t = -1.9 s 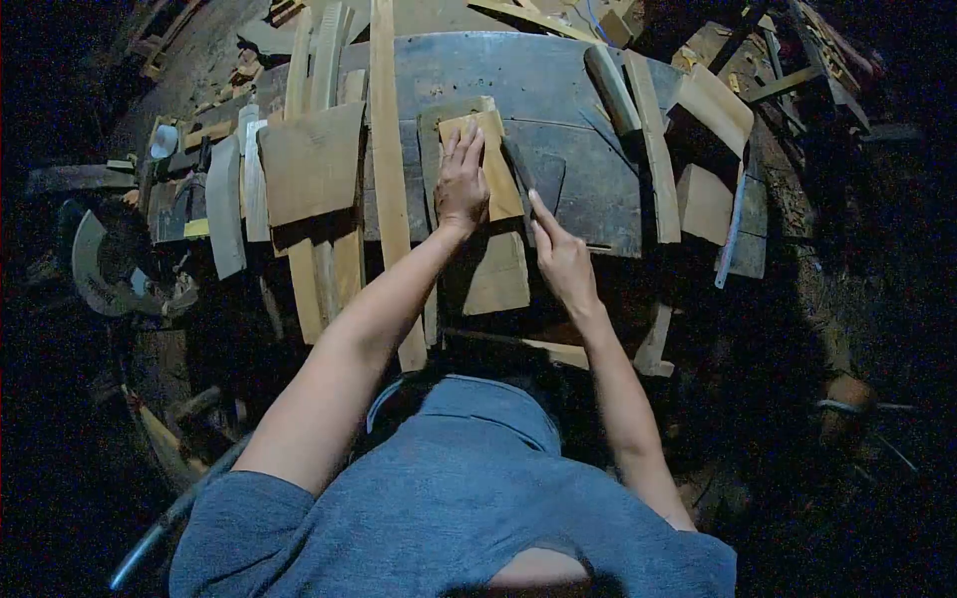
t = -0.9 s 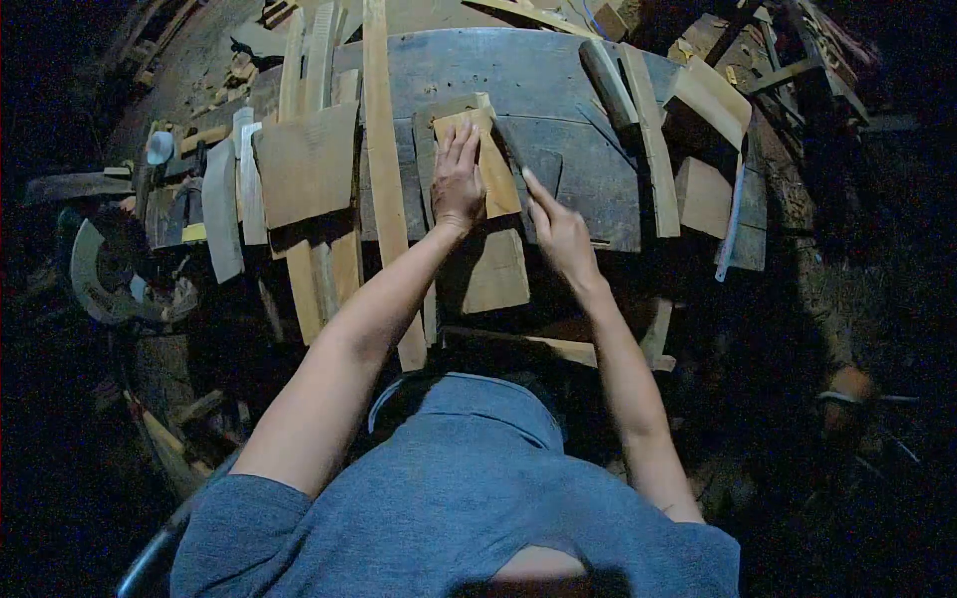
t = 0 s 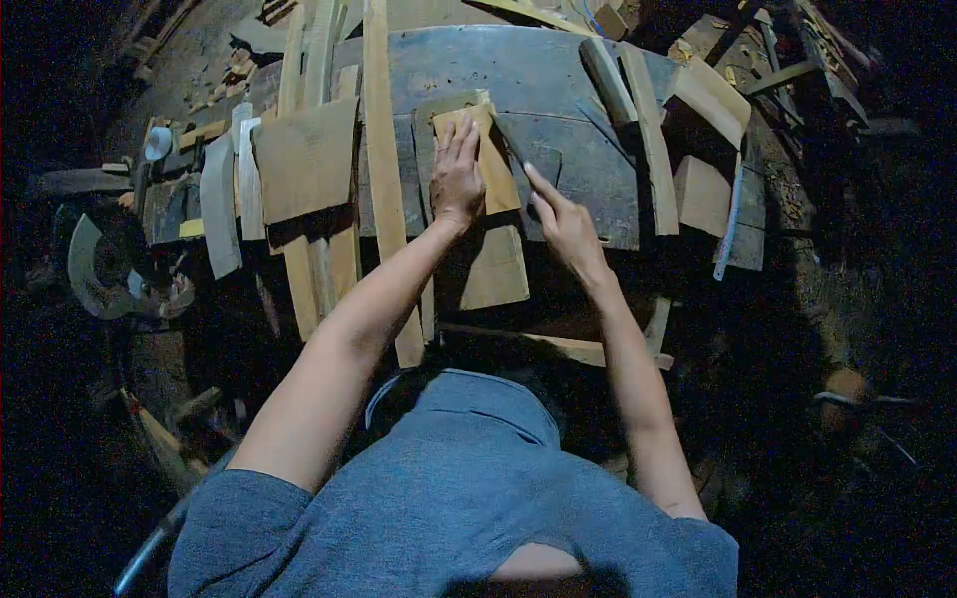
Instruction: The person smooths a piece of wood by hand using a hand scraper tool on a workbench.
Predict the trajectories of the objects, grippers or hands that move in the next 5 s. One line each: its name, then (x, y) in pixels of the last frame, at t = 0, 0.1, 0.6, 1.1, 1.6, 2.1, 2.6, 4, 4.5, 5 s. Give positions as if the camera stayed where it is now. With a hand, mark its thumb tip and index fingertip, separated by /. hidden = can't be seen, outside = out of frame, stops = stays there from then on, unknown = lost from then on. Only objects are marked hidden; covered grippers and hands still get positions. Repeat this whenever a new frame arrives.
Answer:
small yellow wooden board: (480, 160) (481, 160) (481, 160) (481, 160) (480, 161) (479, 160) (474, 179) (475, 338) (478, 383) (443, 352)
hand scraper with dark blade and wooden handle: (523, 166) (521, 161) (525, 175) (525, 166) (512, 137) (555, 159) (552, 180) stops
right hand: (538, 197)/(533, 163) (535, 196)/(532, 163) (536, 212)/(537, 174) (536, 205)/(536, 170) (525, 162)/(523, 137) (558, 191)/(566, 159) (512, 200)/(523, 194) (536, 322)/(472, 301) (538, 381)/(450, 360) (466, 389)/(474, 319)

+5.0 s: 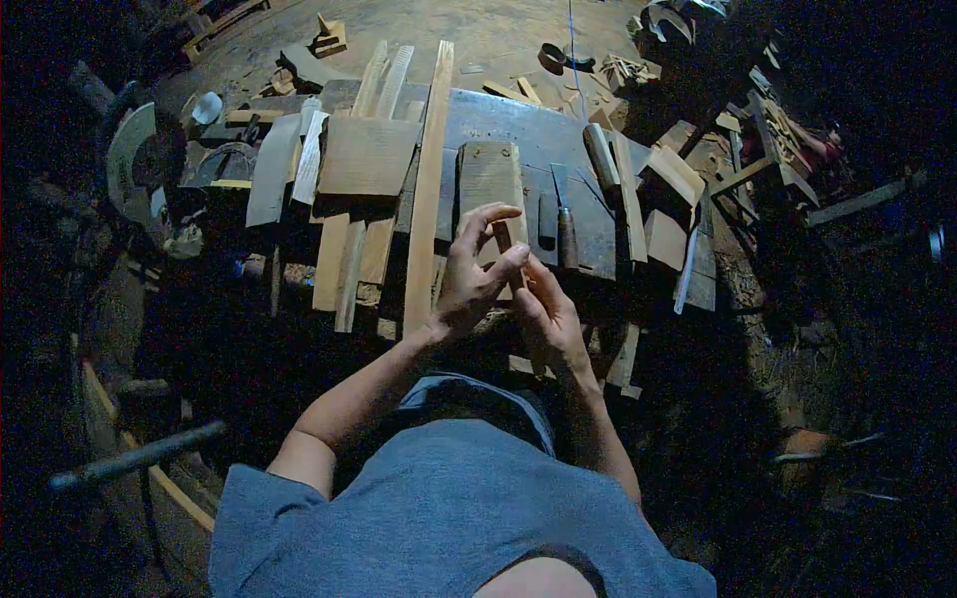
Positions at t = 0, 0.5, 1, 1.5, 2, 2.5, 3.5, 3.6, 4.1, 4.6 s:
small yellow wooden board: (508, 254) (496, 278) (502, 273) (504, 255) (513, 254) (502, 251) (494, 229) stops
left hand: (525, 248)/(514, 209) (456, 214)/(481, 212) (489, 220)/(487, 194) (509, 235)/(495, 184) (502, 227)/(477, 189) (470, 208)/(497, 219) (474, 202)/(458, 193) (480, 201)/(457, 189) (504, 228)/(463, 197) (511, 235)/(460, 184)
right hand: (516, 294)/(523, 250) (491, 331)/(513, 268) (499, 322)/(515, 272) (505, 306)/(517, 263) (562, 267)/(518, 262) (544, 276)/(519, 276) (521, 270)/(527, 244) (532, 266)/(535, 244) (524, 275)/(533, 250) (527, 281)/(532, 255)

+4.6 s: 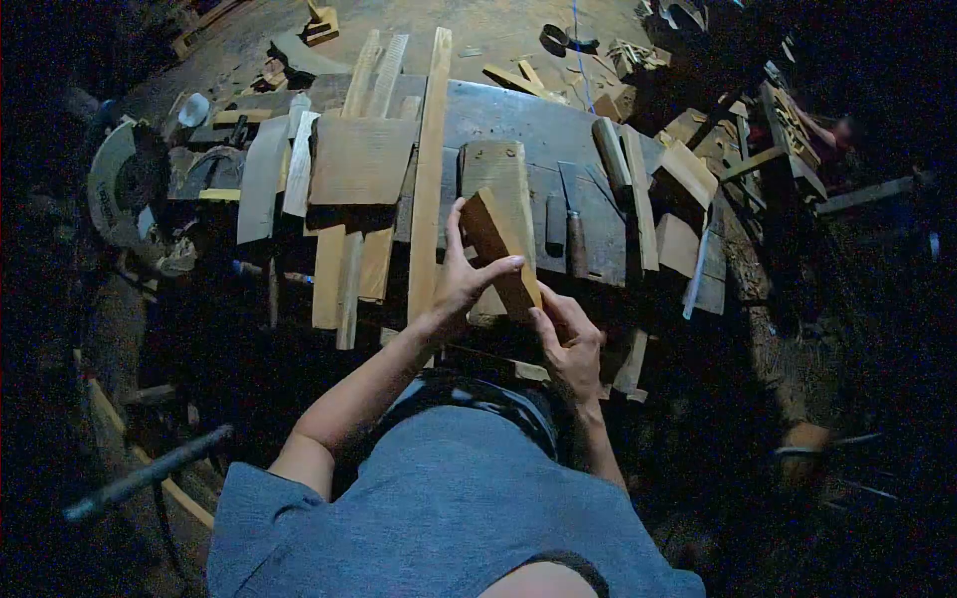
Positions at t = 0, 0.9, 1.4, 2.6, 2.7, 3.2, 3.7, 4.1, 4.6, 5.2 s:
small yellow wooden board: (501, 253) (480, 261) (479, 261) (473, 262) (471, 263) (482, 275) (498, 278) (489, 272) (493, 254) (511, 231)
left hand: (520, 262)/(462, 200) (427, 213)/(457, 195) (421, 216)/(464, 191) (404, 212)/(471, 204) (403, 216)/(474, 213) (427, 237)/(482, 241) (442, 242)/(488, 261) (439, 228)/(496, 244) (456, 213)/(510, 224) (501, 200)/(498, 189)
right hand: (536, 311)/(542, 283) (500, 335)/(512, 296) (486, 349)/(522, 279) (486, 342)/(525, 273) (495, 331)/(529, 272) (530, 306)/(536, 280) (552, 299)/(545, 290) (542, 306)/(536, 296) (531, 307)/(528, 297) (513, 291)/(528, 258)

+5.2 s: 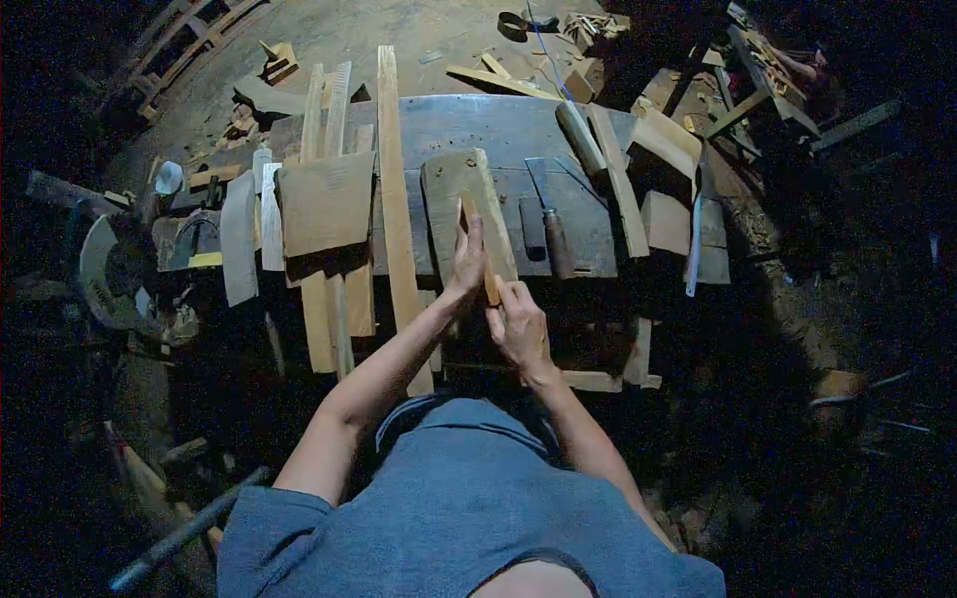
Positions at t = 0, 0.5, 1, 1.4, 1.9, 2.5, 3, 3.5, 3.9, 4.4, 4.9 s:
small yellow wooden board: (480, 248) (476, 223) (475, 222) (475, 216) (482, 213) (480, 223) (479, 221) (469, 221) (495, 214) (507, 226) (492, 203)
hand scraper with dark blade and wooden handle: (549, 209) (549, 209) (546, 211) (509, 291) (494, 284) (492, 240) (491, 230) (491, 256) (475, 264) (574, 270) (578, 284)
left hand: (465, 218)/(464, 203) (469, 207)/(462, 186) (469, 214)/(465, 192) (463, 216)/(462, 195) (464, 220)/(458, 198) (469, 217)/(462, 192) (478, 217)/(468, 190) (459, 208)/(456, 184) (456, 221)/(448, 195) (512, 195)/(524, 189) (490, 167)/(501, 180)
right hand: (492, 310)/(500, 275) (492, 292)/(492, 259) (544, 249)/(562, 215) (511, 333)/(527, 288) (500, 316)/(510, 274) (498, 275)/(507, 238) (496, 263)/(504, 229) (498, 292)/(497, 261) (490, 291)/(493, 257) (562, 298)/(580, 277) (565, 311)/(584, 290)

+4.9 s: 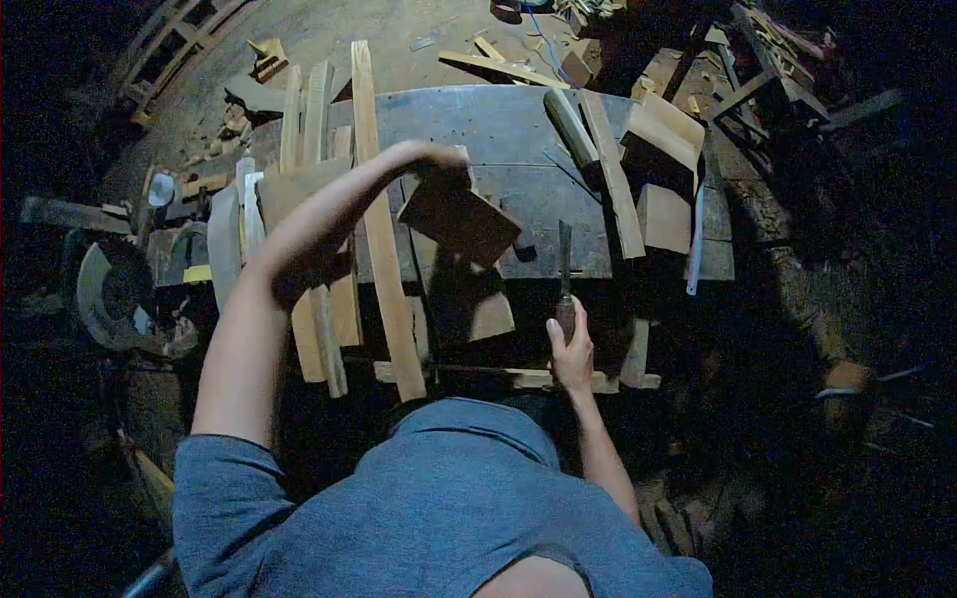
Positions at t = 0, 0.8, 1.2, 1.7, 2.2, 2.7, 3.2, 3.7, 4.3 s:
hand scraper with dark blade and wooden handle: (565, 292) (530, 299) (520, 302) (495, 256) (511, 290) (514, 290) (507, 263) (493, 226) (488, 216)
left hand: (453, 180)/(469, 191) (451, 204)/(424, 182) (459, 191)/(436, 164) (450, 186)/(441, 160) stops
right hand: (552, 320)/(573, 296) (526, 329)/(544, 298) (518, 331)/(531, 297) (501, 294)/(512, 256) (517, 318)/(524, 281) (521, 314)/(525, 280) (514, 295)/(519, 264) (505, 260)/(509, 229) (498, 249)/(503, 218)

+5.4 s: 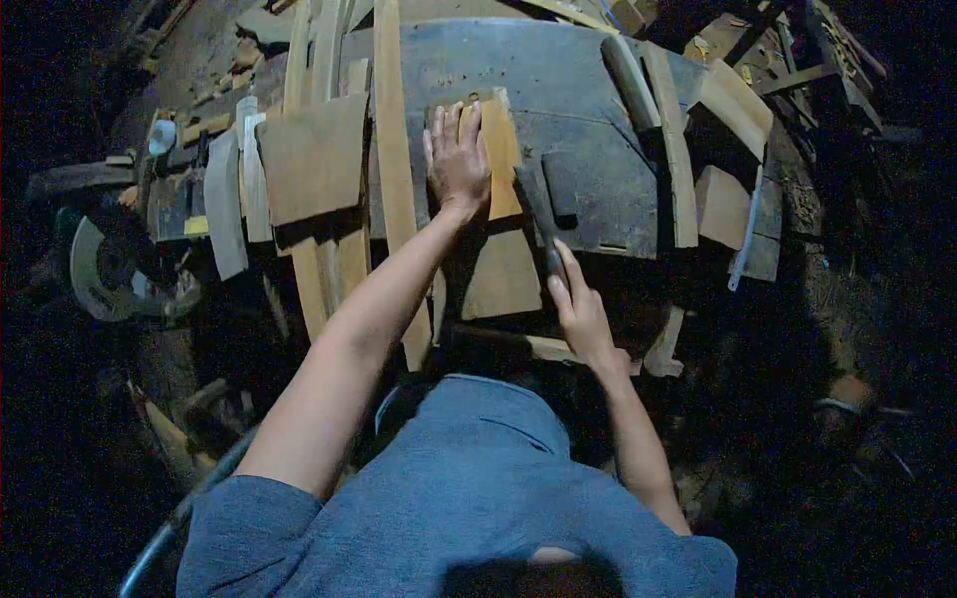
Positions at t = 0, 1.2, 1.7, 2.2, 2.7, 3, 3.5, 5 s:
hand scraper with dark blade and wooden handle: (547, 239) (549, 226) (540, 184) (531, 173) (519, 153) (541, 222) (551, 266) (552, 233)
right hand: (553, 274)/(561, 235) (558, 263)/(561, 226) (550, 219)/(552, 185) (540, 219)/(551, 181) (529, 194)/(540, 155) (543, 252)/(553, 214) (552, 299)/(566, 257) (565, 267)/(565, 232)

